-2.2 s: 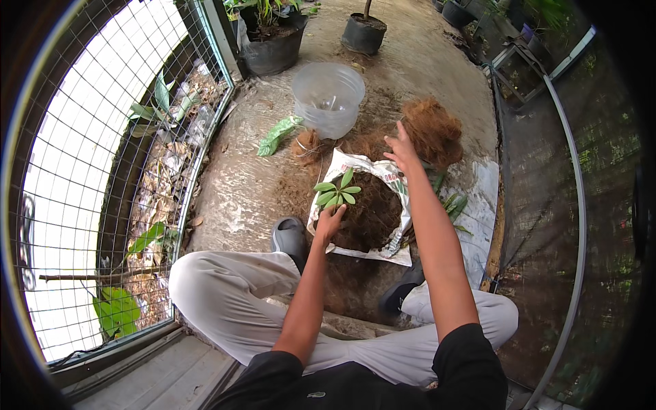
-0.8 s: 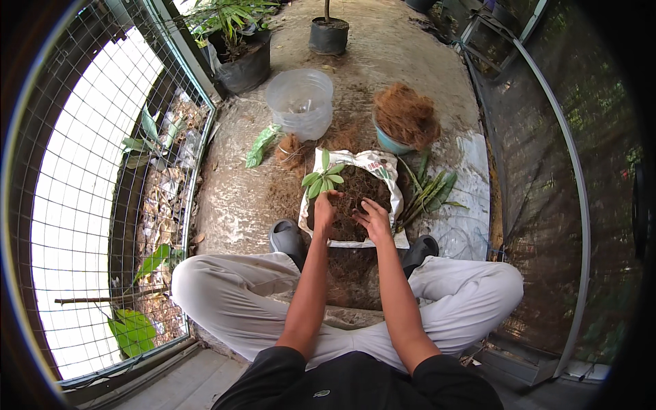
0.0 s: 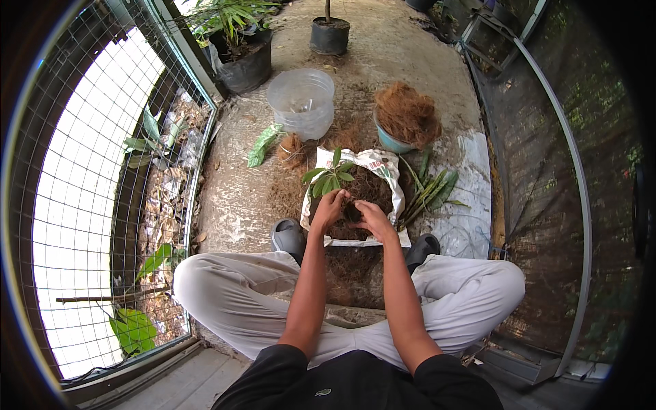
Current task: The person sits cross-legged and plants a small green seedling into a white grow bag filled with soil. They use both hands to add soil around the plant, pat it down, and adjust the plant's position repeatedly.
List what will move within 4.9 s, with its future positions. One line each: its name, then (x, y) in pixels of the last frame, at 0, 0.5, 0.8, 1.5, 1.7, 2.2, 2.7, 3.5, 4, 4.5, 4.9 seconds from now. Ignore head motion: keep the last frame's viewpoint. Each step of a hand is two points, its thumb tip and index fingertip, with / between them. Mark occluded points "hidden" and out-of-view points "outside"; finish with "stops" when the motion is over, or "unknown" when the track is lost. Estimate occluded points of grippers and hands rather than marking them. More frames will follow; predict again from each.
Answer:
small green seedling: (332, 180) (336, 178) (337, 179) (340, 179) (344, 178) (366, 173) (373, 174) (379, 174) (370, 168) (372, 170) (380, 175)
left hand: (344, 190)/(349, 197) (346, 191)/(350, 198) (347, 190)/(352, 196) (350, 193)/(354, 199) (353, 195)/(355, 194) (361, 203)/(359, 195) (368, 207)/(368, 197) (374, 216)/(377, 203) (355, 195)/(358, 194) (359, 201)/(357, 197) (365, 203)/(363, 200)
right hand: (359, 203)/(354, 201) (364, 206)/(352, 206) (365, 215)/(351, 206) (356, 213)/(349, 208) (357, 211)/(352, 205) (366, 202)/(363, 197) (373, 201)/(374, 194) (382, 196)/(376, 195) (372, 194)/(364, 191) (364, 197)/(361, 192) (373, 199)/(369, 196)

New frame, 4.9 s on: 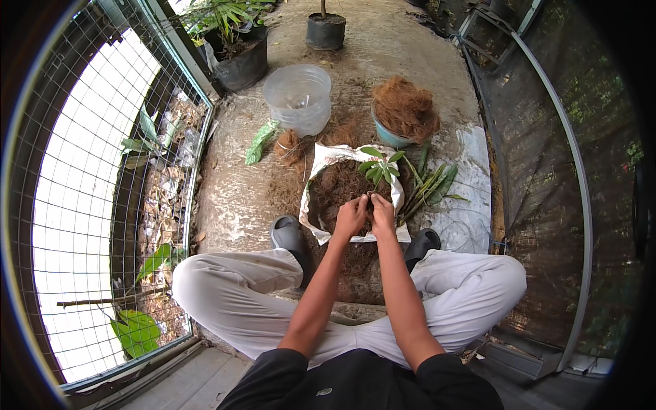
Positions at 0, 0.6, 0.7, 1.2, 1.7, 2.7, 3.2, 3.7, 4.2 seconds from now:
small green seedling: (379, 170) (373, 167) (372, 169) (368, 165) (342, 175) (332, 172) (311, 159) (310, 163) (314, 164)
left hand: (365, 198)/(362, 195) (363, 200)/(357, 192) (364, 203)/(360, 192) (350, 189)/(357, 192) (351, 195)/(360, 204) (342, 193)/(349, 194) (324, 181)/(333, 179) (324, 185)/(333, 182) (327, 186)/(335, 184)
right hand: (373, 194)/(369, 192) (367, 193)/(363, 191) (367, 195)/(362, 193) (362, 193)/(360, 190) (353, 205)/(356, 195) (363, 192)/(360, 185) (359, 217)/(372, 207) (358, 224)/(366, 209) (368, 230)/(363, 212)

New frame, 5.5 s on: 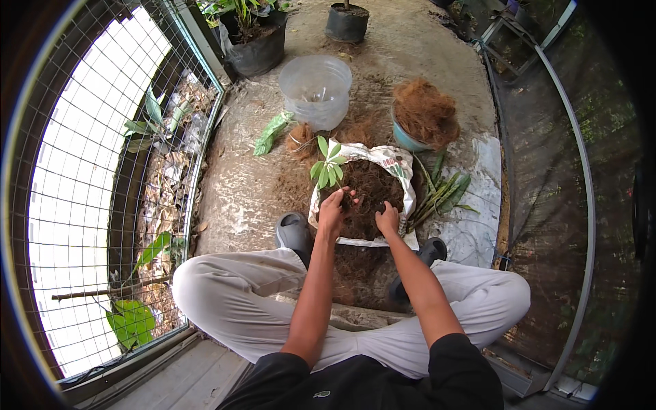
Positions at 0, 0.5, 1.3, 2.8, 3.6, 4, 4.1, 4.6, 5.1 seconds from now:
small green seedling: (328, 167) (337, 161) (337, 166) (357, 162) (389, 161) (396, 173) (392, 174) (383, 181) (342, 178)
left hand: (339, 190)/(348, 189) (345, 186)/(354, 185) (349, 189)/(357, 188) (350, 177)/(360, 188) (382, 202)/(381, 188) (392, 211)/(394, 199) (385, 201)/(388, 195) (356, 189)/(362, 188) (342, 188)/(362, 190)
right hand: (377, 213)/(384, 205) (386, 202)/(391, 202) (367, 189)/(371, 186) (362, 196)/(366, 189) (386, 184)/(374, 183) (398, 185)/(388, 195) (400, 188)/(391, 199) (388, 192)/(386, 206) (358, 193)/(352, 198)

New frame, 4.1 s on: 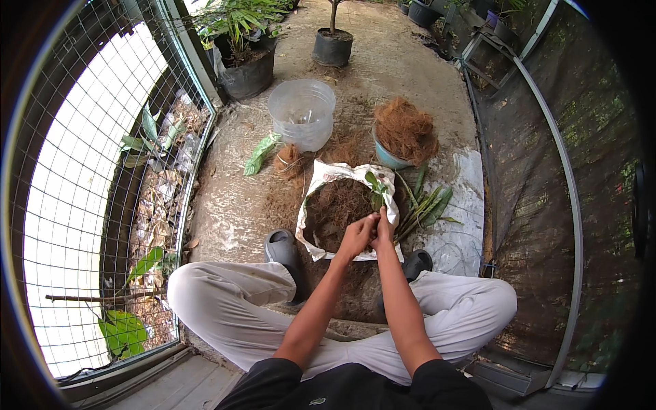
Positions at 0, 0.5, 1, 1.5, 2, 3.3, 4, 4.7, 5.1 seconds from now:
small green seedling: (377, 192) (369, 199) (329, 197) (370, 193) (385, 195) (380, 188) (385, 184) (361, 183) (337, 187)
left hand: (370, 217)/(373, 211) (343, 207)/(348, 206) (329, 206)/(348, 208) (357, 207)/(355, 207) (372, 217)/(371, 209) (374, 222)/(373, 208) (380, 223)/(378, 208) (335, 197)/(344, 198) (325, 197)/(345, 199)
right hand: (385, 205)/(377, 216) (374, 209)/(372, 223) (344, 211)/(339, 216) (361, 208)/(359, 206) (370, 206)/(362, 205) (379, 203)/(369, 202) (380, 200)/(372, 198) (359, 205)/(353, 199) (338, 213)/(335, 203)

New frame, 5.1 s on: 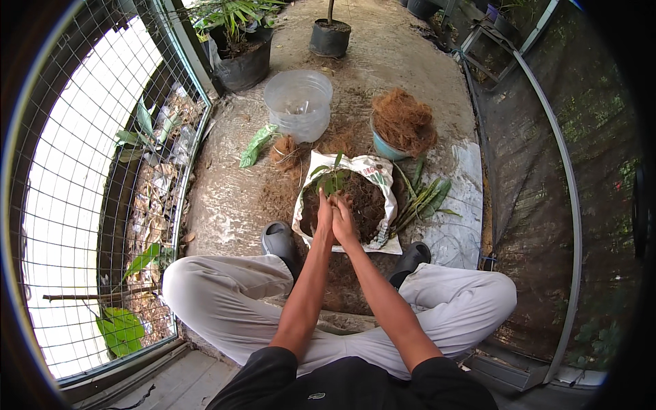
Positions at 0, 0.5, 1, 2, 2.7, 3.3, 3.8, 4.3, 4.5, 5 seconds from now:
small green seedling: (332, 179) (324, 190) (294, 189) (300, 187) (305, 186) (306, 185) (306, 179) (317, 174) (342, 171) (360, 180)
left hand: (321, 189)/(340, 191) (336, 194)/(347, 206) (298, 191)/(314, 207) (321, 187)/(329, 187) (326, 192)/(334, 191) (320, 190)/(334, 190) (309, 186)/(333, 190) (340, 194)/(340, 184) (355, 198)/(354, 188) (347, 188)/(341, 182)
right hand: (334, 205)/(331, 196) (345, 198)/(368, 187) (401, 193)/(393, 192) (368, 226)/(367, 228) (369, 204)/(372, 202) (338, 202)/(344, 200) (332, 203)/(337, 194) (349, 197)/(349, 184) (359, 186)/(353, 184) (353, 197)/(343, 196)

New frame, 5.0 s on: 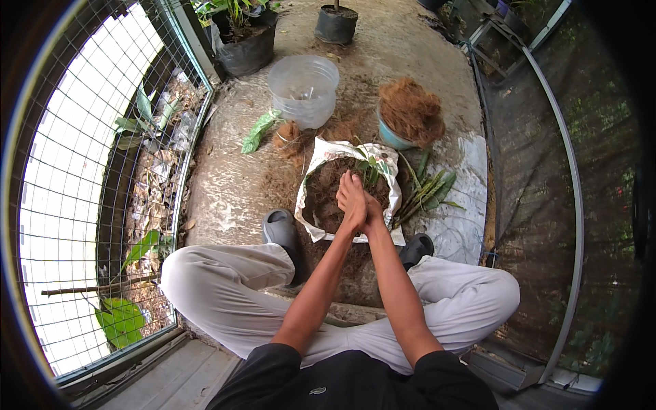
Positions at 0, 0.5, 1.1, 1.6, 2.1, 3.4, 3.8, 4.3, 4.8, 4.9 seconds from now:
small green seedling: (369, 169) (390, 174) (393, 175) (381, 173) (387, 178) (338, 173) (331, 182) (321, 183) (350, 170) (352, 169)
left hand: (356, 177)/(349, 170) (376, 193)/(373, 180) (378, 196)/(377, 185) (372, 205)/(372, 195) (381, 209)/(384, 197) (345, 180)/(365, 189) (349, 184)/(357, 199) (339, 184)/(348, 202) (357, 179)/(361, 188) (356, 178)/(351, 186)
right hand: (361, 186)/(351, 185) (383, 184)/(378, 183) (387, 183)/(373, 178) (376, 186)/(362, 184) (383, 180)/(373, 183) (351, 187)/(371, 178) (360, 191)/(378, 185) (355, 189)/(351, 189) stops

